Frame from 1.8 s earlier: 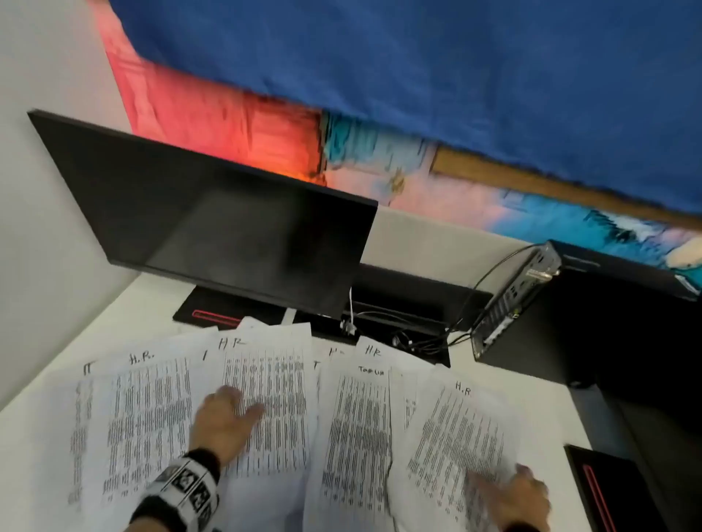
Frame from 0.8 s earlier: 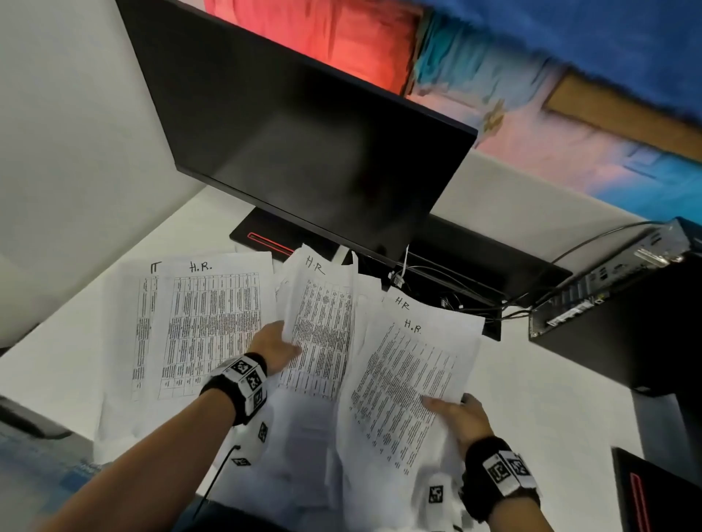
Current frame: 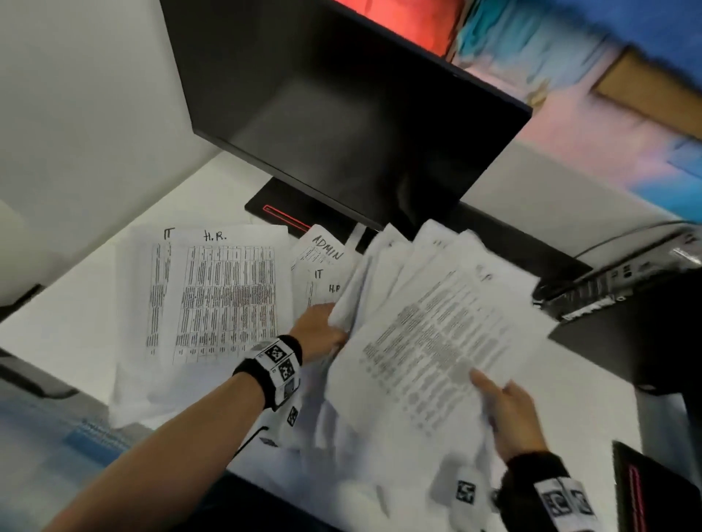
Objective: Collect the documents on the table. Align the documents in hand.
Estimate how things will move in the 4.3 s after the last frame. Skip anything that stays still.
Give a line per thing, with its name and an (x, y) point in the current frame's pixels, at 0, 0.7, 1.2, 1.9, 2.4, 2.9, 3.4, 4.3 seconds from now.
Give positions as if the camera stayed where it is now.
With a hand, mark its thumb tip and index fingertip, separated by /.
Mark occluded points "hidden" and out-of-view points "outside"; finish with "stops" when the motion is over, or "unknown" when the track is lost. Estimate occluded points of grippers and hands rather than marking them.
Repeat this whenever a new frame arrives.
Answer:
stack of printed paper documents: (417, 356) (396, 363) (366, 361) (353, 314) (342, 366) (341, 361) (361, 307) (370, 237)
left hand: (341, 339)/(344, 332) (297, 301)/(295, 289) (206, 294)/(155, 293) (295, 291)/(301, 272) (249, 299)/(230, 278) (304, 314)/(286, 310) (303, 302)/(305, 281) (319, 212)/(300, 189)
right hand: (474, 375)/(483, 390) (433, 382)/(435, 375) (413, 373)/(424, 361) (419, 336)/(416, 352) (385, 363)/(395, 364) (377, 351)/(389, 348) (399, 327)/(401, 302) (398, 281)/(409, 268)

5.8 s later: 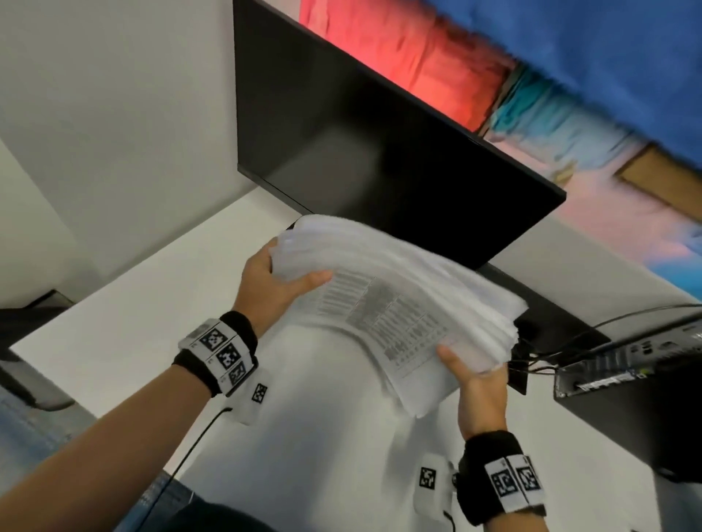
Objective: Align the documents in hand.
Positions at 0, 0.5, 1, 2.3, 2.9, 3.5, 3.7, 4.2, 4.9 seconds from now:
stack of printed paper documents: (395, 307) (391, 300) (383, 308) (374, 301) (366, 297) (368, 295) (366, 299) (367, 303) (384, 282)
left hand: (323, 273)/(309, 249) (319, 266)/(309, 248) (332, 274)/(317, 253) (309, 267)/(308, 262) (300, 266)/(302, 261) (304, 266)/(304, 261) (304, 266)/(302, 259) (305, 264)/(302, 260) (316, 251)/(314, 241)
right hand: (441, 351)/(472, 326) (439, 342)/(462, 323) (428, 363)/(442, 340) (377, 400)/(383, 378) (418, 399)/(421, 348) (425, 365)/(452, 338) (411, 376)/(438, 346) (401, 381)/(408, 396) (440, 332)/(454, 311)

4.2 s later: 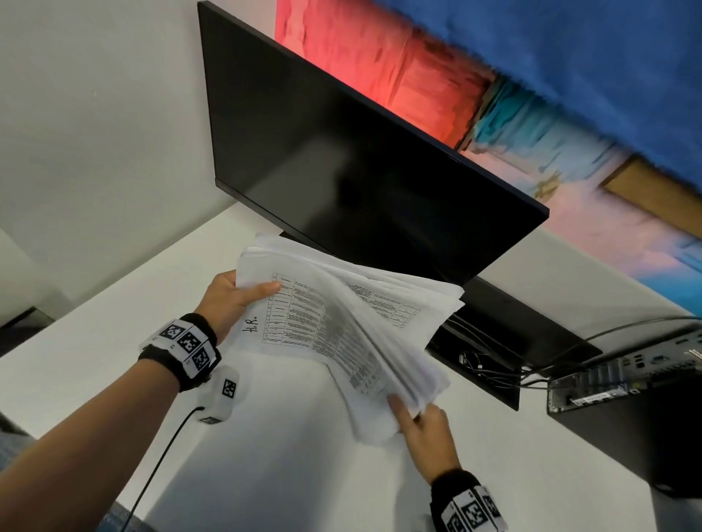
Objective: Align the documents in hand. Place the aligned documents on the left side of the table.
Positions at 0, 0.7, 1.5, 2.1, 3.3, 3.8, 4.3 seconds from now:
stack of printed paper documents: (349, 324) (365, 303) (373, 335) (372, 329) (385, 320) (383, 318) (357, 364)
left hand: (281, 287)/(280, 280) (292, 272)/(291, 262) (312, 285)/(292, 268) (291, 250)/(296, 259) (326, 291)/(317, 284) (360, 280)/(317, 262) (308, 369)/(306, 356)
right hand: (386, 405)/(394, 420) (424, 355)/(439, 332) (422, 373)/(447, 352) (439, 365)/(470, 343) (436, 376)/(437, 360) (428, 345)/(448, 307) (401, 391)/(394, 373)

